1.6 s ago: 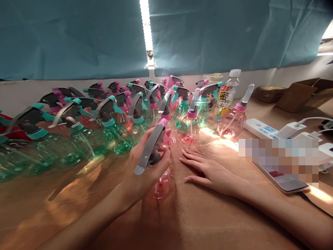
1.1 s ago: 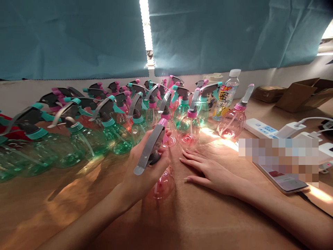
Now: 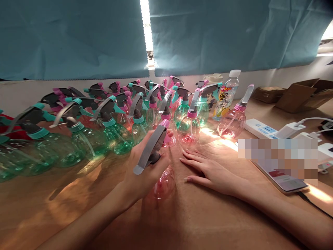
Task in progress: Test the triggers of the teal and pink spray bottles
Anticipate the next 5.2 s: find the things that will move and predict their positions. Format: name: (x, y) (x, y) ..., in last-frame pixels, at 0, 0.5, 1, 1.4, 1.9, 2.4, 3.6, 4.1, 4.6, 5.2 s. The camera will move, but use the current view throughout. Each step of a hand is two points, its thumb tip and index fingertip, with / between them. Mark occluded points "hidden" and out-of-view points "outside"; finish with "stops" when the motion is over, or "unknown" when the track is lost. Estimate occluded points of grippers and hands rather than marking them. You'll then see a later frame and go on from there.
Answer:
left hand: (165, 154)/(170, 149) (165, 153)/(171, 131) (164, 154)/(171, 130) (164, 153)/(170, 129) (164, 154)/(171, 134) (165, 155)/(172, 141) (163, 155)/(166, 151) (168, 151)/(171, 146) (168, 151)/(167, 151) (168, 150)/(168, 150)

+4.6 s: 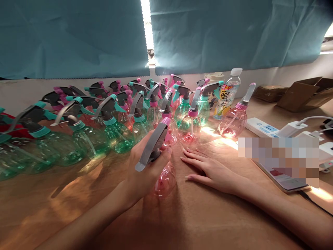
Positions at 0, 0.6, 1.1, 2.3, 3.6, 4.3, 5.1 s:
pink spray bottle with grey handle: (162, 165) (162, 165) (162, 165) (161, 166) (170, 170) (206, 169) (217, 119)
left hand: (169, 149)/(168, 149) (169, 148)/(169, 148) (169, 148)/(169, 149) (166, 150)/(166, 150) (176, 151)/(178, 144) (222, 151)/(208, 133) (201, 169)/(208, 153)

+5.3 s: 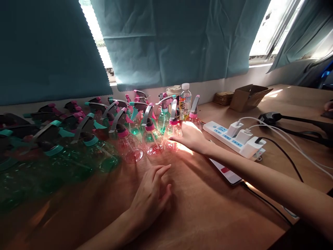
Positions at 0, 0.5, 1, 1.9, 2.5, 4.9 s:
pink spray bottle with grey handle: (193, 118) (193, 118) (191, 122) (184, 162) (93, 205) hidden
left hand: (166, 184)/(171, 167) (172, 172)/(174, 158) (182, 160)/(179, 147) (183, 167)/(172, 139) (98, 178)/(103, 160) unknown
right hand: (169, 137)/(179, 134) (188, 130)/(190, 128) (184, 120)/(189, 117) (171, 165)/(175, 156) (105, 226)/(105, 185) (142, 194)/(136, 180)

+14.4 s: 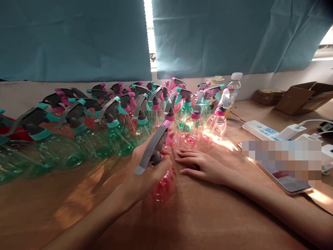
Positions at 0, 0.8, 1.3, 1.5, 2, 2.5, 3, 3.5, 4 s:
pink spray bottle with grey handle: (160, 170) (160, 171) (162, 172) (164, 173) (183, 176) (239, 173) (262, 121) (240, 117) hidden
left hand: (167, 158)/(171, 152) (167, 158)/(171, 156) (167, 158)/(169, 154) (168, 158)/(167, 155) (192, 154)/(187, 138) (266, 164)/(229, 129) (227, 169)/(224, 152) (226, 166)/(228, 155) (219, 167)/(221, 157)
right hand: (183, 173)/(174, 161) (183, 173)/(174, 161) (182, 179)/(174, 165) (186, 183)/(173, 169) (191, 222)/(182, 163) (224, 193)/(220, 164) (249, 130)/(248, 117) (235, 122)/(233, 115) unknown

